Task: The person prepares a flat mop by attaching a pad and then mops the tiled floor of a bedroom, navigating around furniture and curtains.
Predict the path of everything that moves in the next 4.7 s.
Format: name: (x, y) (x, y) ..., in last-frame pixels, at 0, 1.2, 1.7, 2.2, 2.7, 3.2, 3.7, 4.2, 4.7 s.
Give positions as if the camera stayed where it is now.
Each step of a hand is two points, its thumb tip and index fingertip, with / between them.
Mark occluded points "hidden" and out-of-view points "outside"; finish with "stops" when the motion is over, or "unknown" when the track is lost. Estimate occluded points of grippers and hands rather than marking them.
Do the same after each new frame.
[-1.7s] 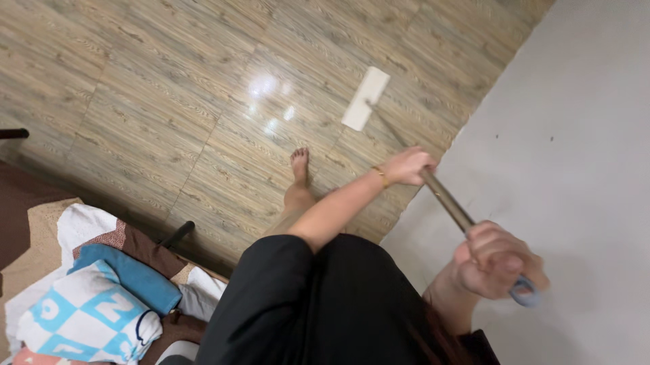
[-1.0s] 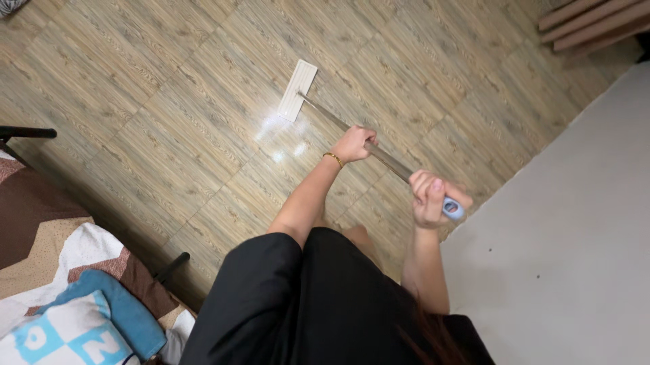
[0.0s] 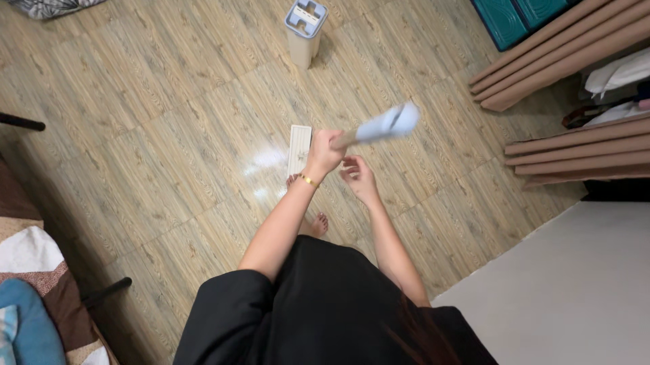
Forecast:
flat mop with metal pole and blue grip: (333, 143) outside outside outside outside outside outside outside (327, 26)
left hand: (344, 141)/(338, 146) (265, 29)/(266, 31) (269, 7)/(270, 8) (278, 17)/(279, 17) (284, 13)/(285, 15) (290, 4)/(292, 6) (293, 30)/(294, 34) (320, 22)/(319, 20) (329, 45)/(330, 29)
right hand: (340, 174)/(346, 161) outside outside outside outside outside outside outside outside/(334, 11)

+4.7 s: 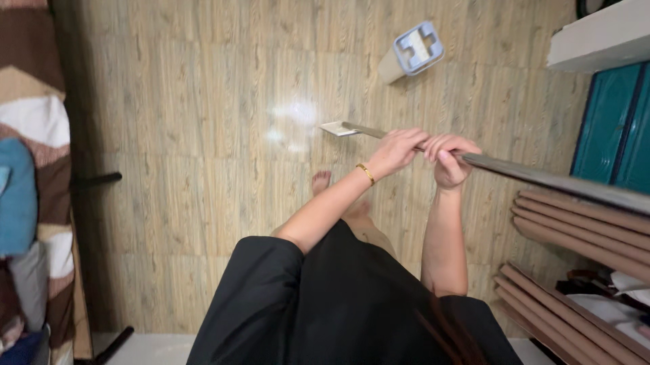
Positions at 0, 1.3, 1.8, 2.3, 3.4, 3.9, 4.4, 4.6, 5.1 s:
flat mop with metal pole and blue grip: (425, 148) (275, 298) (311, 307) (429, 363) outside outside outside outside outside
left hand: (415, 150)/(427, 139) (288, 267)/(286, 269) (321, 274)/(319, 274) (435, 324)/(430, 322) (298, 339)/(295, 335) outside outside outside outside
right hand: (446, 154)/(440, 155) outside outside outside outside outside outside outside outside

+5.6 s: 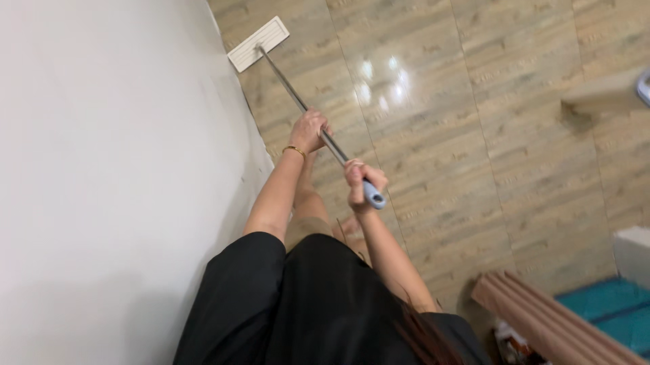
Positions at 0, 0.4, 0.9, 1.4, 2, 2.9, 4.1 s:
flat mop with metal pole and blue grip: (318, 127) (399, 241) (484, 305) (461, 204) (544, 328) (596, 341) outside
left hand: (328, 127)/(321, 130) (398, 226)/(398, 225) (476, 287)/(463, 285) (436, 192)/(429, 189) (492, 307)/(497, 304) (540, 322)/(540, 318) (627, 255)/(617, 247)
right hand: (356, 167)/(357, 183) (468, 316)/(474, 328) outside (517, 275)/(493, 274) outside outside outside

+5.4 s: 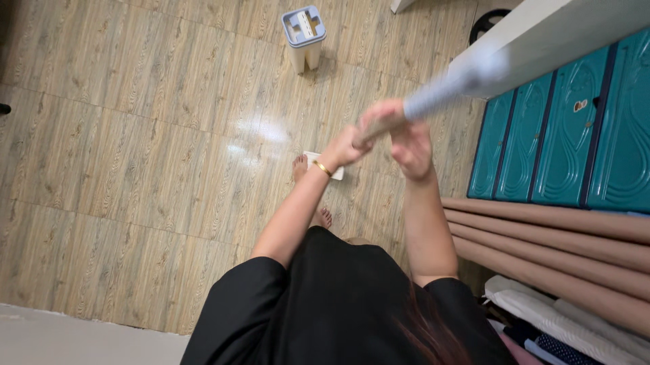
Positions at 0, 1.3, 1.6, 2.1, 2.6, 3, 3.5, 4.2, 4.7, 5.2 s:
flat mop with metal pole and blue grip: (364, 136) outside outside outside outside outside outside outside (353, 85) (240, 279)
left hand: (372, 146)/(366, 148) outside outside outside outside outside outside outside (335, 83)/(347, 81) (263, 243)/(275, 253)
right hand: (392, 153)/(378, 124) outside outside outside outside outside outside outside (342, 60)/(341, 69) (211, 303)/(210, 297)

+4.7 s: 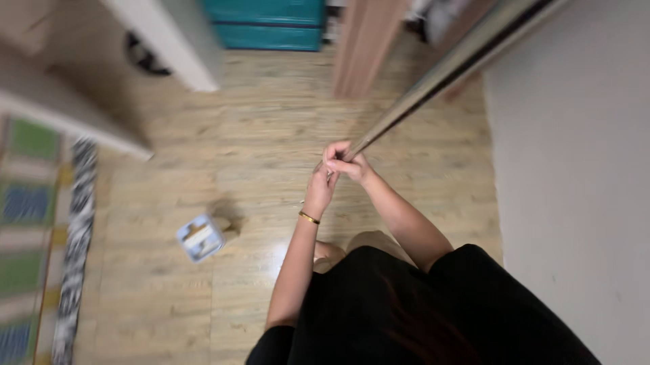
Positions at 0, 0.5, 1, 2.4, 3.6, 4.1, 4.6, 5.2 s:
flat mop with metal pole and blue grip: (348, 154) (540, 266) (548, 357) outside outside outside outside outside
left hand: (338, 171)/(337, 160) (474, 247)/(485, 237) (534, 348)/(533, 342) outside outside (504, 364)/outside outside (594, 343)/(597, 340)
right hand: (328, 163)/(334, 164) (620, 286)/(602, 287) outside outside outside outside outside outside

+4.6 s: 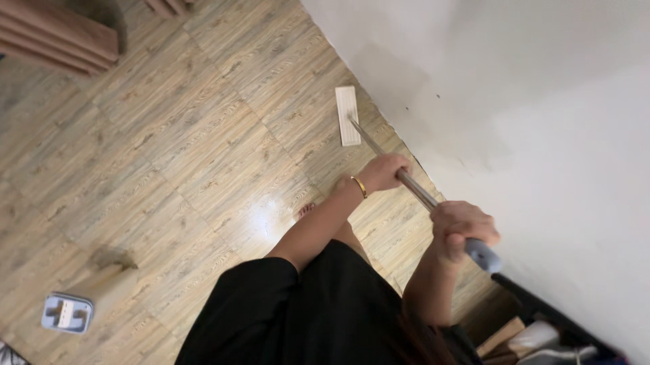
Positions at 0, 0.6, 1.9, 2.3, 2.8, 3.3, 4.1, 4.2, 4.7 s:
flat mop with metal pole and blue grip: (399, 172) (372, 72) outside outside outside outside outside outside outside
left hand: (405, 178)/(400, 176) (378, 95)/(377, 90) outside outside outside outside outside outside outside
right hand: (456, 239)/(448, 241) (456, 81)/(464, 76) outside outside outside outside outside outside outside

